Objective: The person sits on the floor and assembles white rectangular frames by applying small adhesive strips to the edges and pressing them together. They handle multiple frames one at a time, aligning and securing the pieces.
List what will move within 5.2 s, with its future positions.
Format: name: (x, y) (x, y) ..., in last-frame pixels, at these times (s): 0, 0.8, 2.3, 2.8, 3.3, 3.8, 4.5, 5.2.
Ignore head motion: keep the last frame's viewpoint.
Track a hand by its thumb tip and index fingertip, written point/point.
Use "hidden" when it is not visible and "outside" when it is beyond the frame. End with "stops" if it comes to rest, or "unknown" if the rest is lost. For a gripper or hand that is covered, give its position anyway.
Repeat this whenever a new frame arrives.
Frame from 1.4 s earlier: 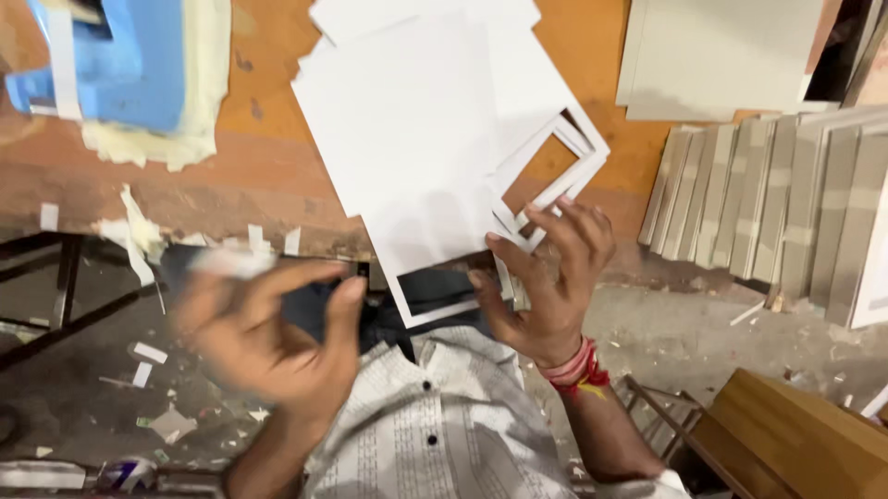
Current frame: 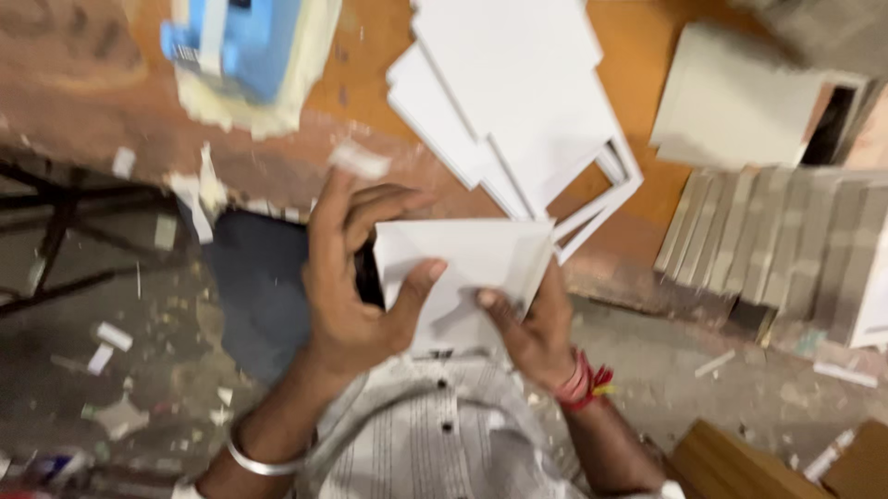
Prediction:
white cardboard frame with window cutout: (465, 277) (564, 147) (560, 153) (557, 150) (556, 149) (554, 152) (548, 148) (555, 173)
small adhesive tape strip: (361, 161) (378, 217) (446, 313) (453, 282) (461, 263) hidden hidden hidden
left hand: (440, 258)/(344, 165) (430, 266)/(359, 209) (440, 299)/(437, 295) (457, 282)/(420, 207) (455, 274)/(407, 203) (441, 247)/(397, 180) (440, 247)/(437, 212) (433, 278)/(449, 265)
right hand: (489, 289)/(510, 246) (490, 223)/(448, 195) (479, 220)/(443, 212) (462, 227)/(445, 216) (450, 237)/(446, 223) (454, 240)/(453, 215) (461, 250)/(486, 188) (513, 267)/(498, 247)

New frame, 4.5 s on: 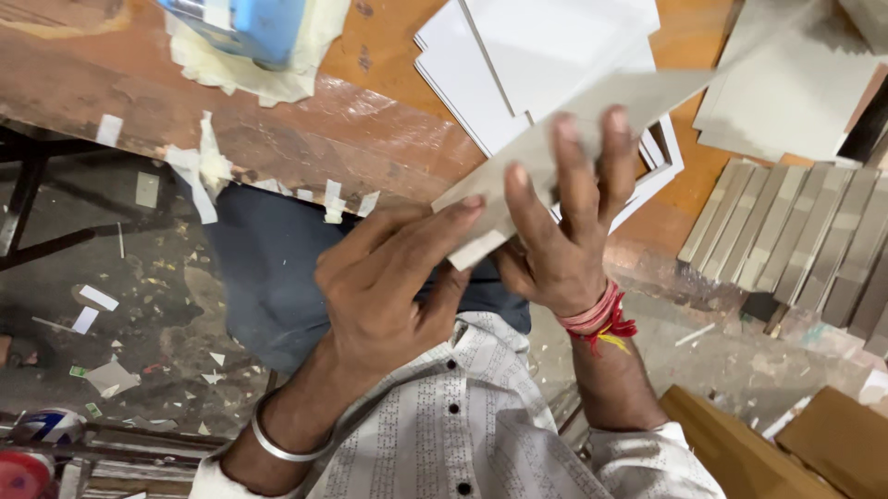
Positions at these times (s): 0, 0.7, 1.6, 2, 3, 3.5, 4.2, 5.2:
white cardboard frame with window cutout: (597, 128) (598, 156) (572, 132) (574, 140) (568, 133) (576, 130) (564, 133) (562, 140)
small adhesive tape strip: hidden hidden hidden hidden hidden (280, 166) (477, 304) (483, 292)
small adhesive tape strip: hidden hidden hidden hidden hidden (132, 149) (409, 276) (373, 226)
left hand: (461, 238)/(466, 203) (447, 268)/(464, 251) (483, 301)/(470, 280) (269, 76)/(204, 29) (240, 35)/outside (268, 172)/(182, 155) (463, 305)/(404, 269) (431, 254)/(379, 228)
right hand: (478, 234)/(517, 168) (544, 269)/(519, 233) (494, 279)/(486, 236) (498, 282)/(486, 233) (497, 274)/(485, 234) (497, 281)/(483, 241) (488, 276)/(465, 234) (518, 253)/(499, 182)

